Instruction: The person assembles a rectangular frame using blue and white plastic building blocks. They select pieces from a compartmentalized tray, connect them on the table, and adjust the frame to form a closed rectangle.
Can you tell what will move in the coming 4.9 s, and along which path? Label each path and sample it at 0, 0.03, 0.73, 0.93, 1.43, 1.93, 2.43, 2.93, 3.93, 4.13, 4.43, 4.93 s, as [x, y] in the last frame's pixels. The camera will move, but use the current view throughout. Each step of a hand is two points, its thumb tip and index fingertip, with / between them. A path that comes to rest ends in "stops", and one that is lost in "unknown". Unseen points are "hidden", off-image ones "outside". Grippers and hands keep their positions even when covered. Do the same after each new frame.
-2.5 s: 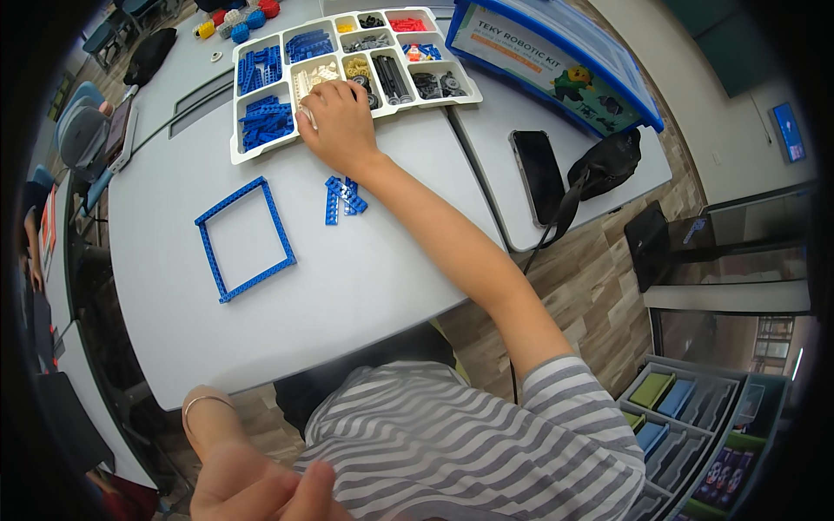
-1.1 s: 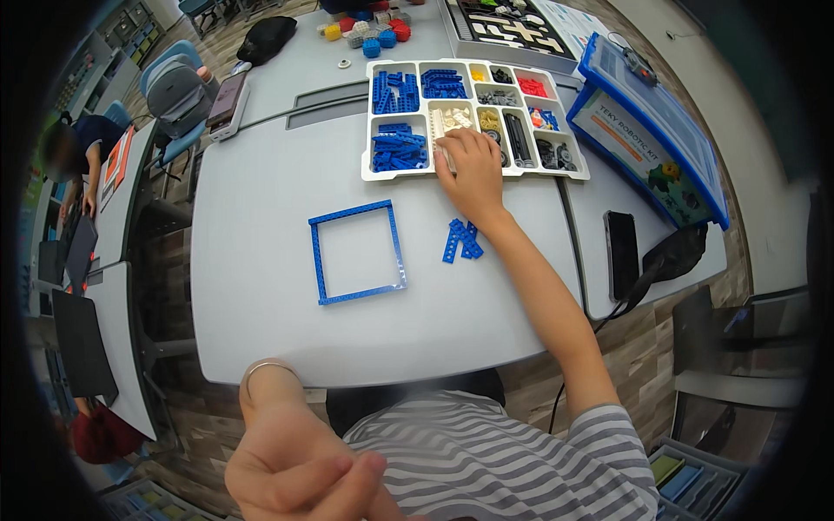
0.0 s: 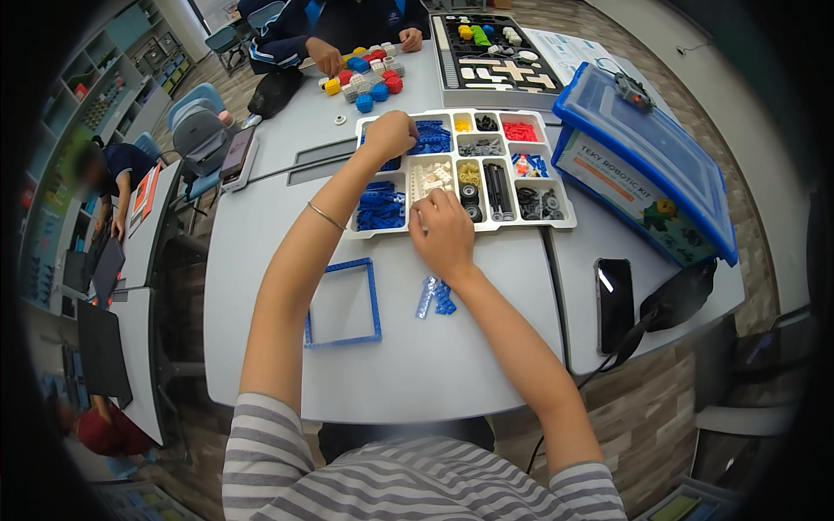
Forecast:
small blue block piece: hidden hidden hidden [421, 131] [412, 163] [306, 329] [309, 338] [295, 347] [301, 348] [302, 346] [309, 346] [316, 343]
left hand: [410, 143]/[414, 137] [410, 144]/[412, 138] [420, 139]/[418, 133] [419, 134]/[416, 131] [407, 178]/[409, 161] [306, 328]/[306, 320] [308, 327]/[309, 324] [285, 334]/[285, 328] [300, 353]/[296, 339] [302, 351]/[298, 336] [309, 351]/[306, 335] [317, 351]/[314, 338]

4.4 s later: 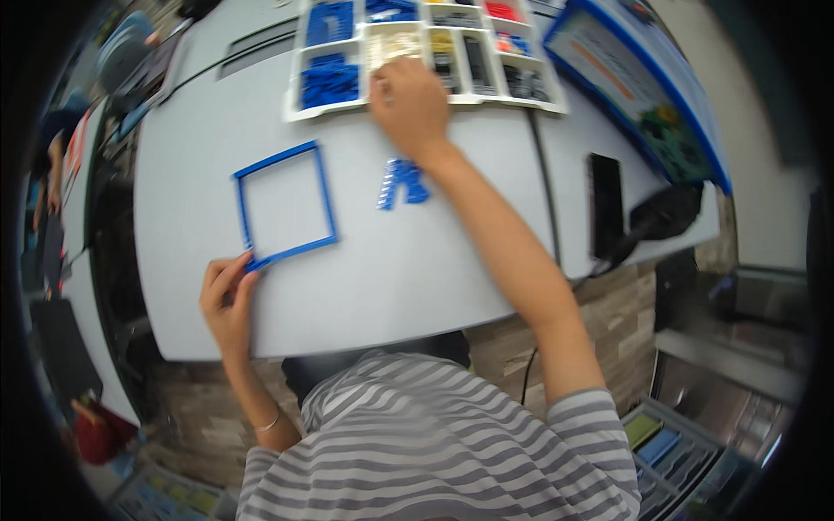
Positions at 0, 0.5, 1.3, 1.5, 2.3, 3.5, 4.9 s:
small blue block piece: [254, 266] [261, 261] [228, 267] [221, 264] [220, 262] [237, 269] [256, 254]
left hand: [255, 272]/[248, 252] [264, 270]/[258, 254] [227, 271]/[223, 261] [223, 270]/[218, 260] [219, 267]/[212, 257] [243, 270]/[231, 257] [265, 268]/[256, 261]

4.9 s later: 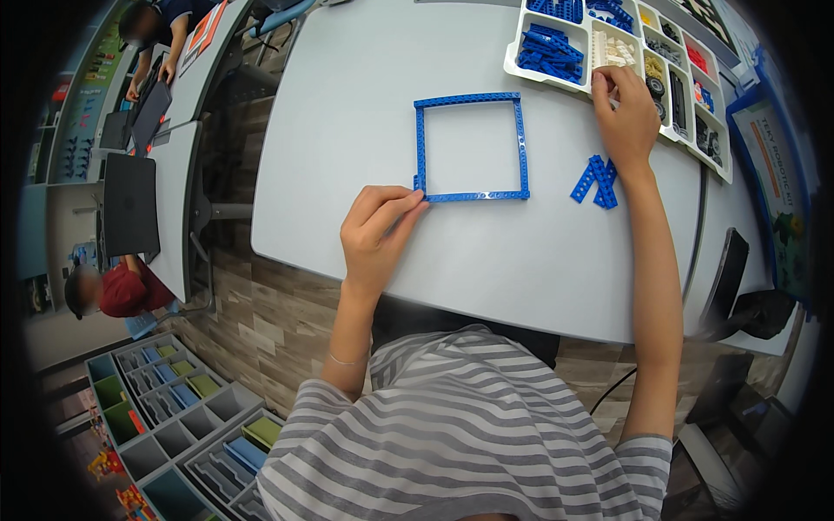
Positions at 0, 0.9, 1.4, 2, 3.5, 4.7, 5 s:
small blue block piece: [418, 186] [417, 188] [426, 190] [432, 197] [404, 190] [436, 193] [439, 200]
left hand: [421, 204]/[418, 193] [423, 206]/[414, 206] [428, 208]/[424, 200] [432, 215]/[426, 209] [386, 194]/[391, 185] [437, 214]/[432, 203] [433, 207]/[424, 191]
right hand: [598, 76]/[598, 76] [597, 75]/[599, 74] [486, 165]/[482, 143] [459, 216]/[446, 204] stops

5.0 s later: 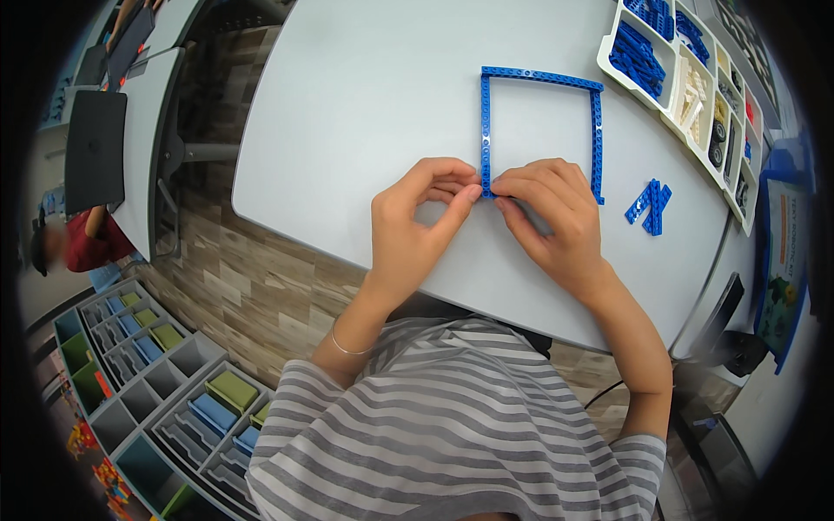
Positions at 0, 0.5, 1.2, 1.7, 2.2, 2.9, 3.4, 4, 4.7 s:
blue rectangular block frame: [542, 134] [541, 135] [541, 135] [546, 135] [543, 137] [541, 134] [550, 131] [558, 149] [581, 185]
small blue block piece: [485, 185] [486, 176] [485, 175] [483, 171] [486, 175] [486, 178] [489, 193] [490, 211] [499, 229]
left hand: [476, 191]/[469, 170] [486, 192]/[483, 157] [489, 186]/[486, 169] [484, 185]/[483, 165] [489, 190]/[486, 171] [492, 194]/[484, 177] [499, 214]/[498, 175] [499, 231]/[501, 190] [495, 240]/[501, 192]
right hand: [505, 199]/[501, 188] [507, 203]/[504, 192] [507, 206]/[506, 196] [508, 203]/[506, 188] [505, 203]/[507, 194] [504, 209]/[509, 193] [517, 213]/[512, 197] [520, 225]/[509, 196] [524, 240]/[512, 212]

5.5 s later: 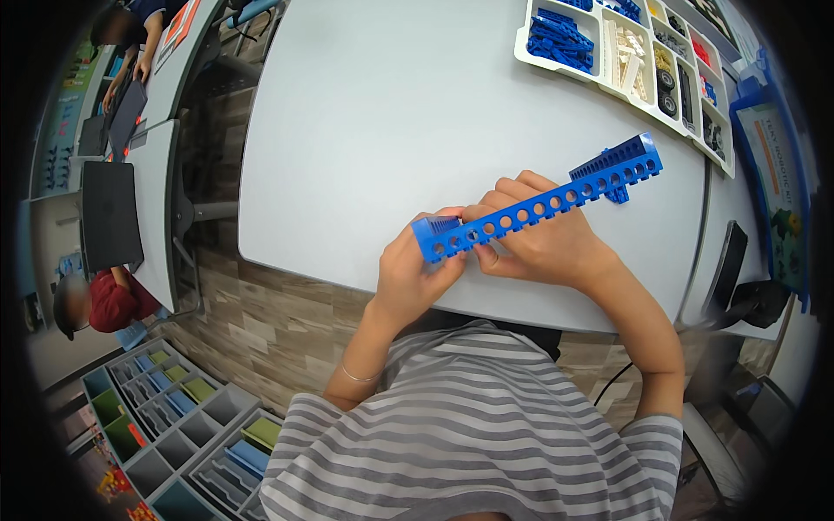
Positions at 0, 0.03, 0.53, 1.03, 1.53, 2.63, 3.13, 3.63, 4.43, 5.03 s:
blue rectangular block frame: [532, 204] [532, 204] [545, 251] [507, 141] [496, 157] [453, 167] stops
small blue block piece: [462, 241] [462, 242] [462, 248] [454, 211] [443, 202] hidden hidden hidden hidden hidden
left hand: [458, 248]/[454, 212] [457, 248]/[454, 212] [460, 258]/[457, 212] [458, 228]/[452, 188] [440, 218]/[430, 183] [452, 239]/[441, 220] [405, 209]/[408, 195] [409, 210]/[413, 196] [406, 210]/[410, 199] [390, 205]/[392, 191]
right hand: [484, 241]/[473, 219] [483, 242]/[472, 220] [484, 242]/[470, 224] [477, 232]/[469, 210] [469, 223]/[457, 207] outside [614, 7]/outside [635, 15]/[622, 3] [632, 26]/[625, 19] [643, 5]/[645, 6]

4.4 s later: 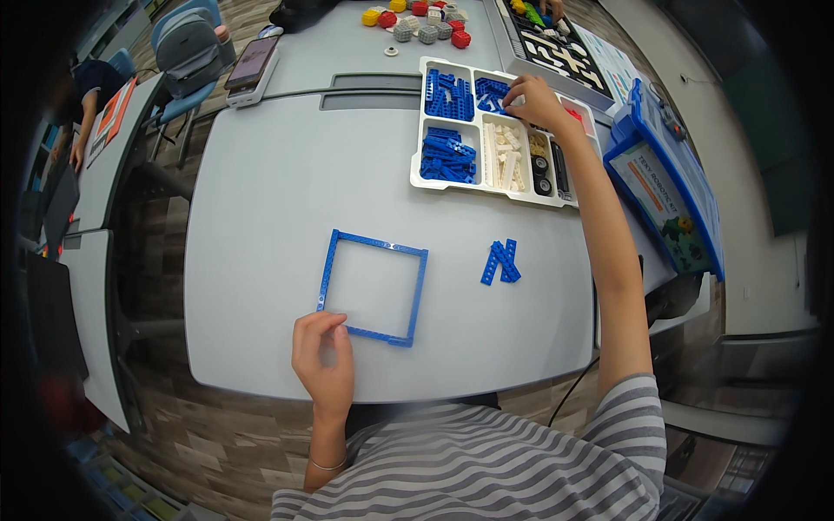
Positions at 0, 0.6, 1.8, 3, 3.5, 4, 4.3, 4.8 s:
blue rectangular block frame: [373, 288] [373, 288] [392, 289] [396, 291] [396, 292] stops
small blue block piece: hidden [520, 89] [394, 318] [380, 335] [378, 344] [378, 346] stops
left hand: [339, 327]/[340, 318] [325, 326]/[325, 314] [364, 347]/[354, 329] [371, 353]/[367, 335] [374, 352]/[368, 334] [377, 354]/[369, 340] [377, 356]/[369, 340] [380, 358]/[370, 348]
right hand: [511, 111]/[505, 106] [520, 92]/[522, 91] [412, 317]/[404, 311] [404, 333]/[392, 324] [396, 349]/[389, 342] [395, 349]/[388, 342] [391, 352]/[384, 344] [404, 352]/[386, 345]

